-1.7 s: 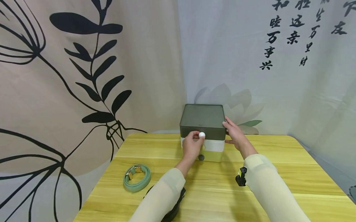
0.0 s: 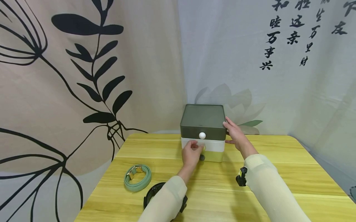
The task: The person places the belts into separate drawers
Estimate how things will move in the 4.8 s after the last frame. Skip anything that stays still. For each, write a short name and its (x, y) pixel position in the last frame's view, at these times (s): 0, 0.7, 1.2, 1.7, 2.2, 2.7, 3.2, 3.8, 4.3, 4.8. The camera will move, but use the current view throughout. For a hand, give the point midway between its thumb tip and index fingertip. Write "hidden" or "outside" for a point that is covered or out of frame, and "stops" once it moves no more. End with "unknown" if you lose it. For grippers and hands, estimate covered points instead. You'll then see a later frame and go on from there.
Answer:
white drawer with yellow knob: (206, 146) (205, 145) (206, 145) (205, 147) (203, 148) (203, 149) (203, 151) (202, 154) stops
left hand: (198, 144) (200, 147) (200, 147) (199, 149) (199, 152) (199, 156) (199, 159) (199, 164) (200, 167) (199, 169)

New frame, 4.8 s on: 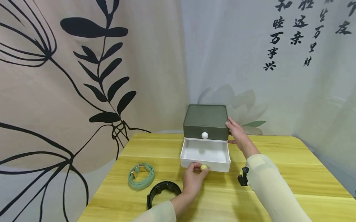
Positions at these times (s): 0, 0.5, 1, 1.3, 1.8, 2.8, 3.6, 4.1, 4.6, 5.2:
white drawer with yellow knob: (205, 155) (213, 156) stops
coiled black belt: (164, 197) (164, 197) (164, 197) (164, 197) (164, 197) (164, 197) (164, 197) (174, 200) (176, 198) (176, 192)
left hand: (202, 168) (192, 163) (175, 156) (166, 155) (159, 164) (150, 189) (152, 198) (152, 201) (153, 203) (154, 196)

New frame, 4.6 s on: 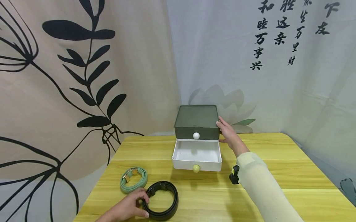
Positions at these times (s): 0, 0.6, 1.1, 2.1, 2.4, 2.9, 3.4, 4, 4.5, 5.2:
coiled black belt: (160, 200) (161, 193) (158, 186) (152, 161) (156, 157) (164, 153) (173, 150) (184, 151) (190, 151) (195, 152)
left hand: (146, 207) (146, 199) (144, 192) (138, 169) (141, 164) (148, 160) (158, 156) (169, 156) (175, 156) (181, 154)

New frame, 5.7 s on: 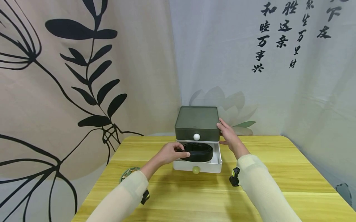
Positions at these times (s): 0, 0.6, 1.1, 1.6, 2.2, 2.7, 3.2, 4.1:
left hand: (183, 154) (186, 152) (188, 153) (190, 153) (187, 149) (187, 147) (187, 147) (187, 156)

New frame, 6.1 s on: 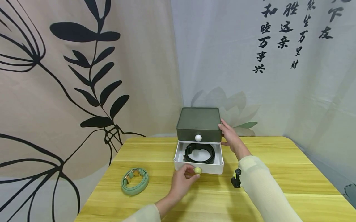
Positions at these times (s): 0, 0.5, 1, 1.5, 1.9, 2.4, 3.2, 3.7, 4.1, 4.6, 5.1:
white drawer with yellow knob: (199, 165) (199, 165) (200, 163) (200, 159) (199, 155) (200, 151) (202, 147) stops
left hand: (194, 172) (195, 171) (197, 170) (196, 165) (196, 160) (196, 155) (196, 151) (195, 150) (195, 151) (193, 156) (195, 158)

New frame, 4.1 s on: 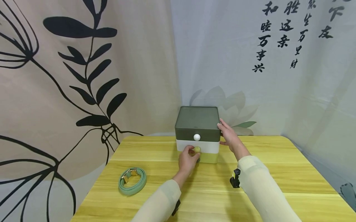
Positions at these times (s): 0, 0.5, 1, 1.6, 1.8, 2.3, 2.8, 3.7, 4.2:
yellow drawer with gray knob: (202, 158) (202, 158) (202, 158) (202, 158) (202, 158) (201, 159) (198, 161) (197, 166) (198, 168)
left hand: (194, 151) (191, 155) (194, 158) (195, 159) (194, 159) (195, 162) (194, 165) (195, 175) (195, 179)

